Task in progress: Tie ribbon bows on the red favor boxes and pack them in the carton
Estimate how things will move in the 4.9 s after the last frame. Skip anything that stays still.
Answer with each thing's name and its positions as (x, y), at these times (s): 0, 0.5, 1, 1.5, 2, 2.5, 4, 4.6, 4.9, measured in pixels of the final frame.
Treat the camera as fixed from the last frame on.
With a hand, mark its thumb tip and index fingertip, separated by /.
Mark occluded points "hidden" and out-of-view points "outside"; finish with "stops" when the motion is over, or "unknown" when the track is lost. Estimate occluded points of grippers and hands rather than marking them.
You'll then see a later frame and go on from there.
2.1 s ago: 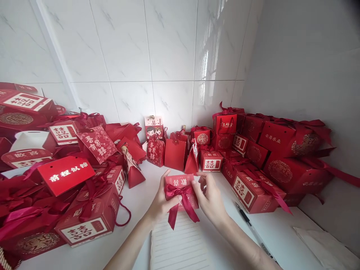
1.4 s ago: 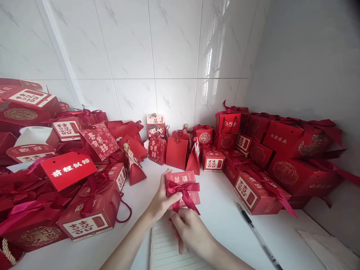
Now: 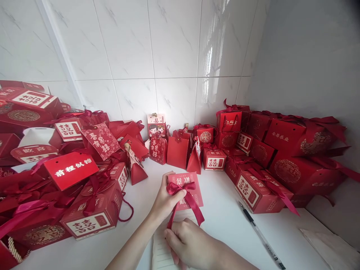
left hand: (184, 189)/(176, 175) (185, 187)/(177, 178) (186, 187)/(177, 176) (185, 187)/(177, 176) (186, 186)/(176, 174) (176, 182)/(176, 184) (171, 179)/(173, 183) (171, 181)/(180, 181) (178, 184)/(179, 183)
right hand: (167, 234)/(175, 255) (197, 219)/(206, 231) (205, 219)/(207, 236) (214, 221)/(215, 235) (199, 181)/(204, 184) (192, 181)/(196, 187) (196, 176)/(202, 186) (174, 213)/(184, 226) (173, 218)/(177, 230)

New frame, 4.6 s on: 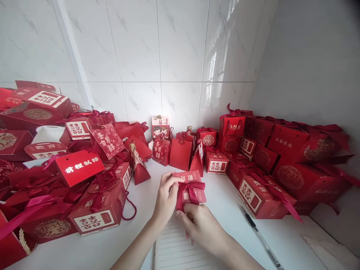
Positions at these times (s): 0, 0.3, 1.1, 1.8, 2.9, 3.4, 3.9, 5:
left hand: (175, 182)/(184, 183) (182, 185)/(182, 184) (186, 192)/(189, 193) (186, 192)/(189, 194) (187, 192)/(190, 192) (187, 192)/(190, 193) (187, 190)/(190, 192) (188, 193)/(189, 189)
right hand: (178, 213)/(187, 227) (177, 218)/(180, 230) (178, 236)/(180, 248) (175, 245)/(179, 258) unknown

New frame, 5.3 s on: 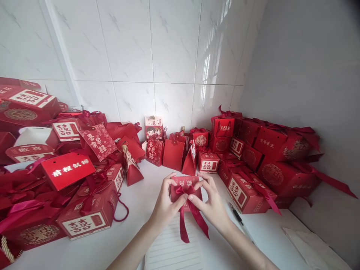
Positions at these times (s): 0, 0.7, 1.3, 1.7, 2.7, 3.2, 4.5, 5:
left hand: (183, 192)/(176, 187) (178, 188)/(177, 195) (173, 184)/(173, 192) (174, 184)/(171, 193) (171, 184)/(174, 181) (186, 191)/(178, 179) (186, 192)/(178, 179) (186, 193)/(185, 194)
right hand: (188, 193)/(193, 193) (193, 187)/(195, 193) (196, 183)/(199, 191) (198, 183)/(201, 190) (186, 215)/(174, 215) (181, 217)/(174, 220) (197, 199)/(202, 210) (201, 229)/(203, 235)

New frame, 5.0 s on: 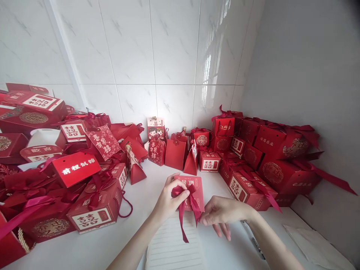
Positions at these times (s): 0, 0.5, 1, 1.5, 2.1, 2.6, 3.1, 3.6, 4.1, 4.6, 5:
left hand: (188, 190)/(187, 190) (188, 189)/(187, 191) (188, 189)/(187, 189) (182, 183)/(178, 189) (180, 181)/(175, 190) (180, 181)/(175, 187) (185, 184)/(179, 175) (184, 193)/(187, 177) (152, 149)/(155, 153) (193, 131)/(190, 137) (158, 152)/(156, 149)
right hand: (203, 223)/(205, 229) (205, 225)/(209, 234) (206, 201)/(212, 207) (196, 183)/(200, 190) (199, 179)/(204, 184) (187, 207)/(179, 209) (191, 223)/(186, 208) (200, 188)/(203, 176) (223, 168)/(226, 171) (199, 127)/(194, 132) (220, 138)/(222, 151)

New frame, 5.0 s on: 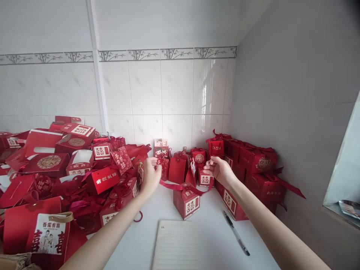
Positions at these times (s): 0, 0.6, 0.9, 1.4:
red favor box with ribbon: (186, 201) (185, 203) (189, 224) (189, 230)
lined notepad: (177, 246) (137, 257) (136, 251) (136, 251)
left hand: (166, 167)/(165, 165) (142, 263)/(163, 238) (170, 210)/(172, 214) (184, 212)/(186, 217)
right hand: (207, 157)/(209, 166) (190, 207)/(187, 191) (198, 216)/(187, 202) (194, 213)/(192, 219)

